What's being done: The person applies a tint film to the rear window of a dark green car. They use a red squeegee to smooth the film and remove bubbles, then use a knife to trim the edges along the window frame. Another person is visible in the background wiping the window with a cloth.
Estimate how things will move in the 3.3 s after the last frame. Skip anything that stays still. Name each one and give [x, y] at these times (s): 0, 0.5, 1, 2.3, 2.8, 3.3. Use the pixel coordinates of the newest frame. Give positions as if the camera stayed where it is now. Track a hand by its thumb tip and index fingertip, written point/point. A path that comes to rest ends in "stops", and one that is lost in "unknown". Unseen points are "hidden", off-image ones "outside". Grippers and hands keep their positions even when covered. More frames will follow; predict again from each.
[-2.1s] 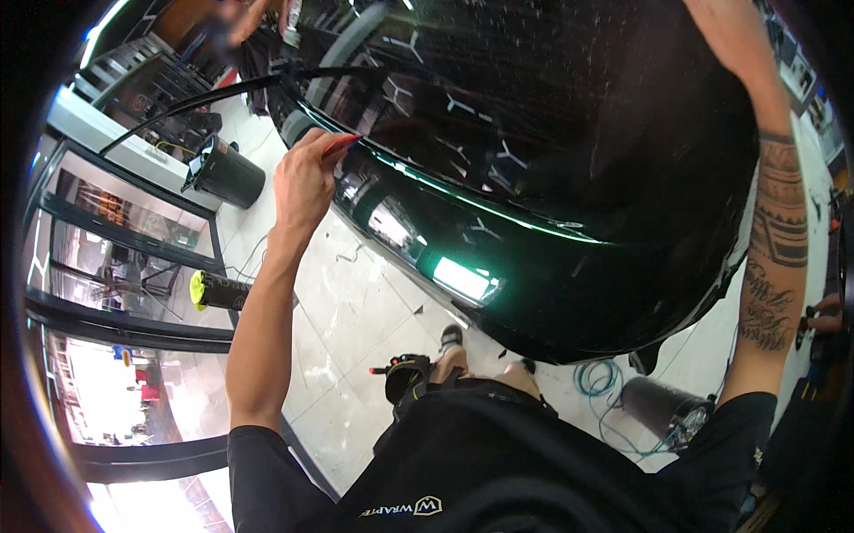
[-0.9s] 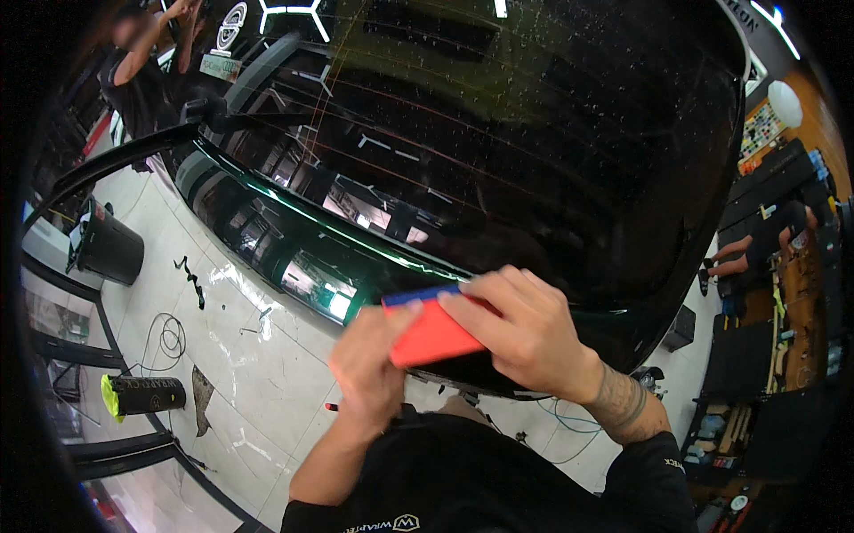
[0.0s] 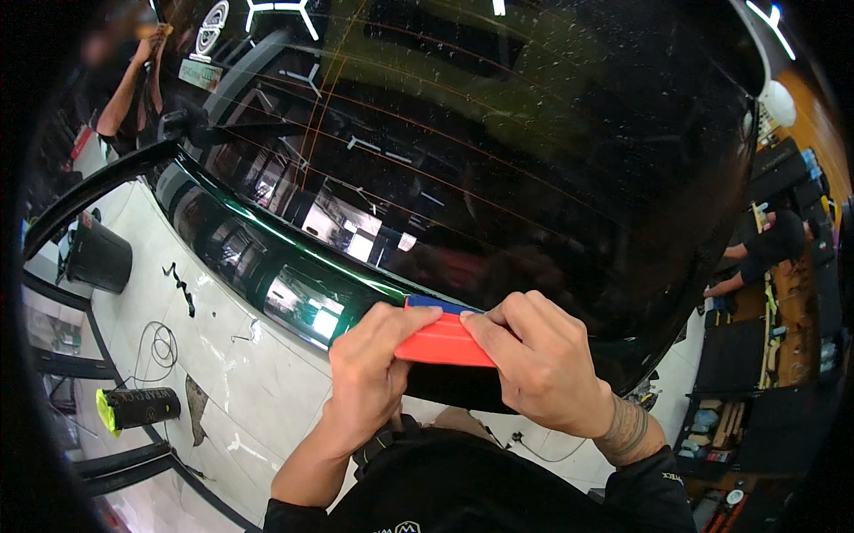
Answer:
red squeegee with blue edge: [446, 334] [458, 351] [378, 400] [321, 290] [316, 281] [333, 279]
left hand: [410, 346]/[436, 315] [413, 359]/[436, 325] [421, 400]/[370, 341] [321, 300]/[334, 274] [310, 287]/[316, 273] [327, 284]/[333, 272]
right hand: [482, 360]/[474, 322] [477, 375]/[479, 332] [431, 458]/[410, 411] [688, 79]/[684, 52] [694, 82]/[690, 56] [692, 83]/[689, 57]

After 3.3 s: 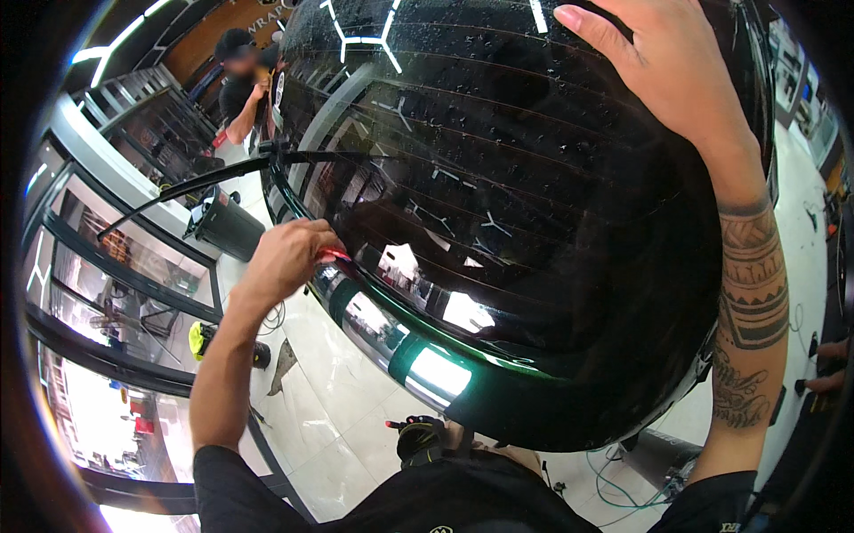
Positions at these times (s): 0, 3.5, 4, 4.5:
red squeegee with blue edge: [332, 255] [262, 187] [385, 343] [356, 283]
left hand: [326, 256]/[335, 251] [265, 197]/[269, 188] [431, 370]/[457, 346] [339, 280]/[342, 275]
right hand: [565, 17]/outside [648, 22]/outside [636, 17]/outside unknown

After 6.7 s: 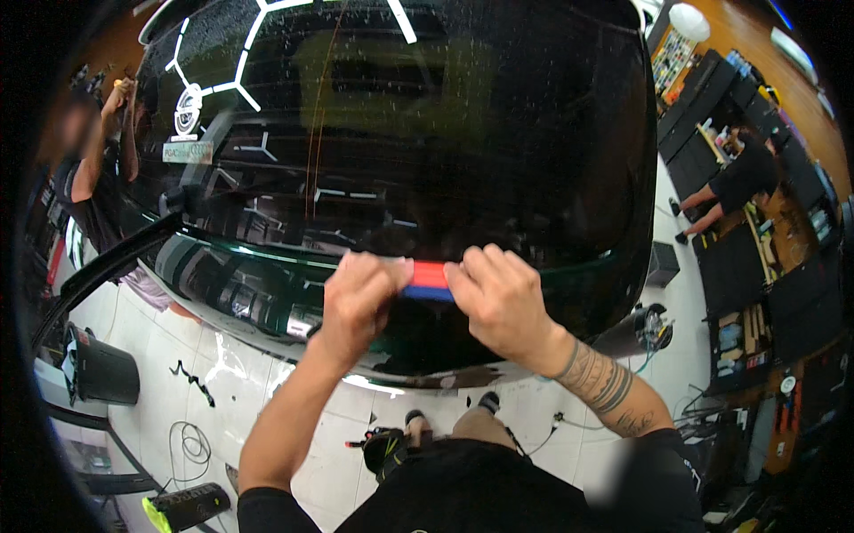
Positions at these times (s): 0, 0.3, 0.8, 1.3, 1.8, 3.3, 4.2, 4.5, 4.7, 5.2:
red squeegee with blue edge: [427, 280] [436, 299] [383, 272] [378, 309] [344, 252] [221, 239] [226, 238] [226, 230] [284, 273] [207, 244]
left hand: [392, 286]/[404, 279] [406, 314]/[414, 304] [348, 279]/[366, 263] [376, 345]/[339, 304] [317, 255]/[314, 251] [221, 244]/[221, 235] [225, 241]/[224, 234] [225, 242]/[229, 229] [341, 271]/[351, 251] [263, 245]/[265, 234]
right hand: [464, 288]/[452, 276] [460, 304]/[450, 286] [415, 278]/[406, 268] [409, 311]/[393, 294] [365, 275]/[367, 267] [456, 55]/[462, 27] [446, 56]/[454, 30] [445, 53]/[448, 26] [446, 55]/[448, 26] [462, 56]/[461, 27]

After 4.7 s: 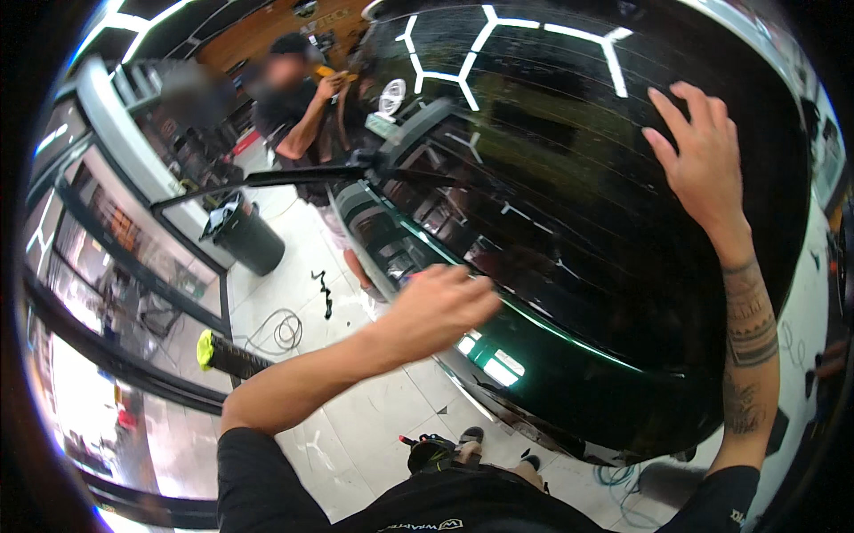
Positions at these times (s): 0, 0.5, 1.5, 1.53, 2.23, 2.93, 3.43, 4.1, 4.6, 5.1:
red squeegee with blue edge: [416, 280] [369, 216] [327, 271] [328, 268] [445, 282] [616, 484] [565, 519] [567, 453] [546, 480] [692, 515]
left hand: [468, 306]/[486, 294] [419, 242]/[425, 234] [321, 254]/[327, 250] [324, 250]/[330, 244] [449, 280]/[442, 255] [596, 497]/[635, 475] [571, 528]/[574, 514] [564, 462]/[589, 447] [522, 488]/[517, 434] outside/[714, 503]
right hand: [655, 128]/[661, 92] [672, 134]/[676, 96] [710, 149]/[708, 110] [711, 149]/[709, 110] [692, 140]/[689, 107] [752, 181]/[750, 141] [743, 171]/[744, 120] [737, 180]/[742, 137] [746, 189]/[750, 144] [740, 190]/[742, 144]

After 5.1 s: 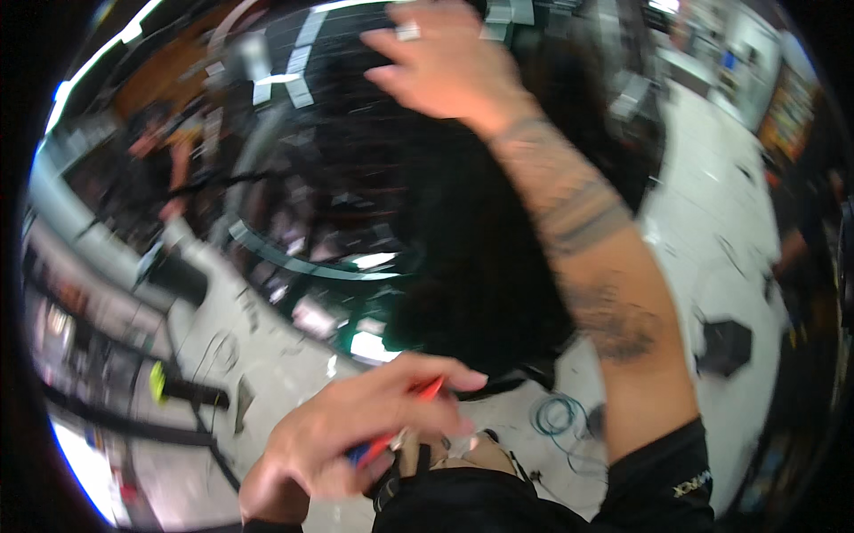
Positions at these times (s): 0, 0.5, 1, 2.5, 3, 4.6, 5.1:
red squeegee with blue edge: [396, 424] [393, 471] hidden [245, 285] [342, 300] hidden hidden
left hand: [389, 483]/[454, 419] [391, 480]/[406, 471] [349, 467]/[365, 447] [245, 293]/[240, 285] [335, 303]/[345, 283] [362, 485]/[359, 485] [371, 490]/[372, 489]
right hand: [391, 70]/[390, 33] [361, 68]/[365, 30] [356, 54]/[370, 10] [376, 45]/[382, 3] [387, 53]/[393, 10] [390, 71]/[390, 27] [396, 68]/[396, 26]

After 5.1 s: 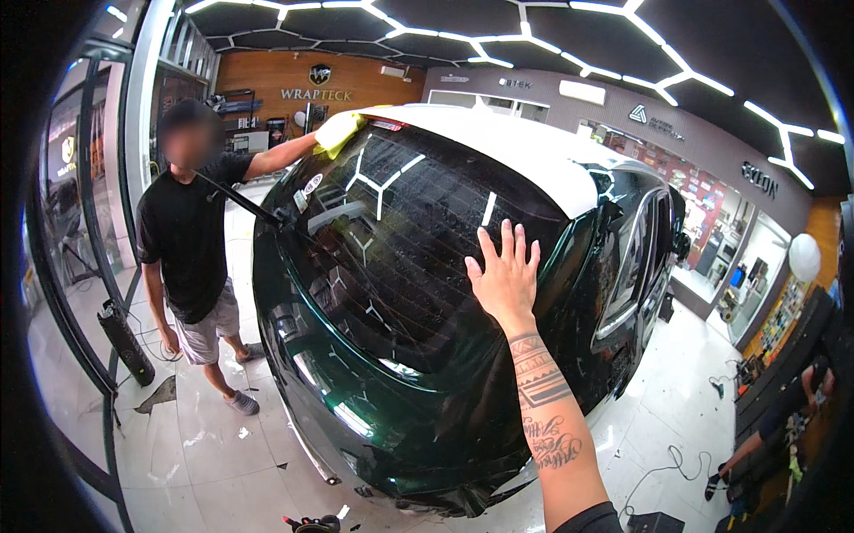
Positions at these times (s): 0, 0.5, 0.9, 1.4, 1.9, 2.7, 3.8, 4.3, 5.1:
red squeegee with blue edge: hidden hidden hidden hidden [313, 461] outside [427, 443] [401, 398] [465, 401]
left hand: outside outside outside outside [314, 472]/[329, 461] [320, 532]/outside [392, 444]/[413, 402] [368, 405]/[378, 388] [416, 433]/[414, 426]
right hand: [469, 257]/[483, 227] [470, 258]/[484, 229] [472, 257]/[485, 228] [468, 254]/[481, 224] [490, 362]/[483, 353] outside [429, 458]/[426, 425] [399, 413]/[410, 390] [459, 411]/[469, 402]

